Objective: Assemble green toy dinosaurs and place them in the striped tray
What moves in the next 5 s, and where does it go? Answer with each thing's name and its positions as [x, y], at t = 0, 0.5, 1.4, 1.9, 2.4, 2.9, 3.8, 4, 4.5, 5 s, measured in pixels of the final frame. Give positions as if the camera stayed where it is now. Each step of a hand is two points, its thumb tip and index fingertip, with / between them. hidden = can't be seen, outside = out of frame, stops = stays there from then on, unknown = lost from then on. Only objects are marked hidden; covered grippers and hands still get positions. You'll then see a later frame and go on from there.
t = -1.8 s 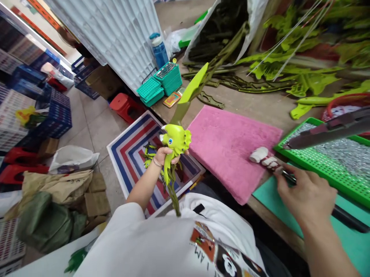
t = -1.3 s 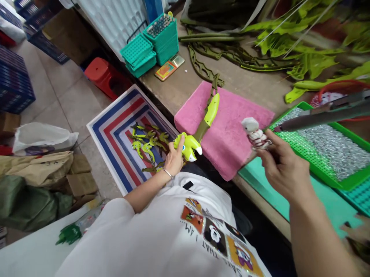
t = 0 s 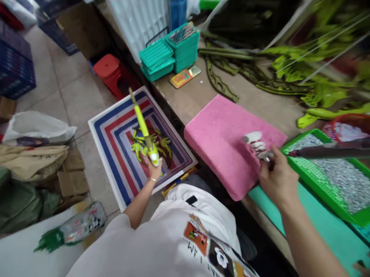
black-handled hammer with cloth-wrapped head: [266, 157] [264, 159] [300, 167] stops
green dinosaur head half-shell with olive handle: hidden hidden hidden hidden outside [234, 109] [278, 188] [288, 195] stops
right hand: [260, 161]/[267, 146] [269, 176]/[269, 168] [295, 211]/[298, 201] outside outside outside [318, 225]/[328, 219] [299, 216]/[304, 208] outside outside

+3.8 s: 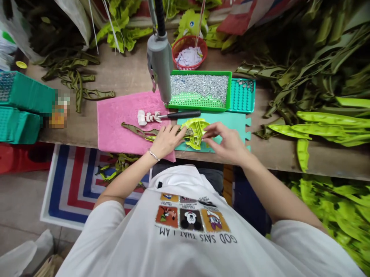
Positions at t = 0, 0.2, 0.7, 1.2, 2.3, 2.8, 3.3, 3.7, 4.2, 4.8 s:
small flashing LED module: hidden hidden hidden [241, 78] [198, 138] [187, 150] [189, 146] stops
left hand: [183, 140]/[185, 128] [183, 139]/[186, 128] [182, 136]/[186, 126] [183, 137]/[187, 127] [186, 140]/[188, 130] [184, 145]/[187, 134] [186, 145]/[188, 146] [185, 143]/[186, 146] [184, 143]/[185, 145] [185, 145]/[186, 140]
right hand: [206, 139]/[205, 132] [200, 142]/[196, 136] [243, 85]/[237, 81] [241, 82]/[242, 72] [202, 141]/[200, 134] [193, 141]/[190, 145] [192, 143]/[191, 144] [193, 144]/[191, 144] [194, 143]/[192, 143] [193, 150]/[189, 139]

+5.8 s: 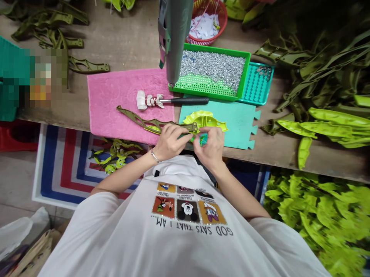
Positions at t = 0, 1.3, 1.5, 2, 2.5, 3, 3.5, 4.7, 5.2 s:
small flashing LED module: [199, 137] [199, 151] [196, 152] [200, 147] [203, 144] [201, 143] [202, 141] [202, 137] [204, 136]
left hand: [186, 139]/[192, 136] [185, 144]/[196, 139] [186, 143]/[196, 140] [186, 145]/[196, 144] [188, 147]/[195, 144] [188, 147]/[194, 144] [188, 150]/[196, 143] [192, 151]/[198, 139] [193, 148]/[196, 138]
right hand: [197, 136]/[198, 132] [196, 150]/[199, 145] [200, 152]/[199, 147] [200, 150]/[195, 149] [209, 147]/[204, 145] [205, 144]/[202, 143] [205, 141]/[209, 142] [204, 137]/[209, 140] [205, 137]/[210, 141]

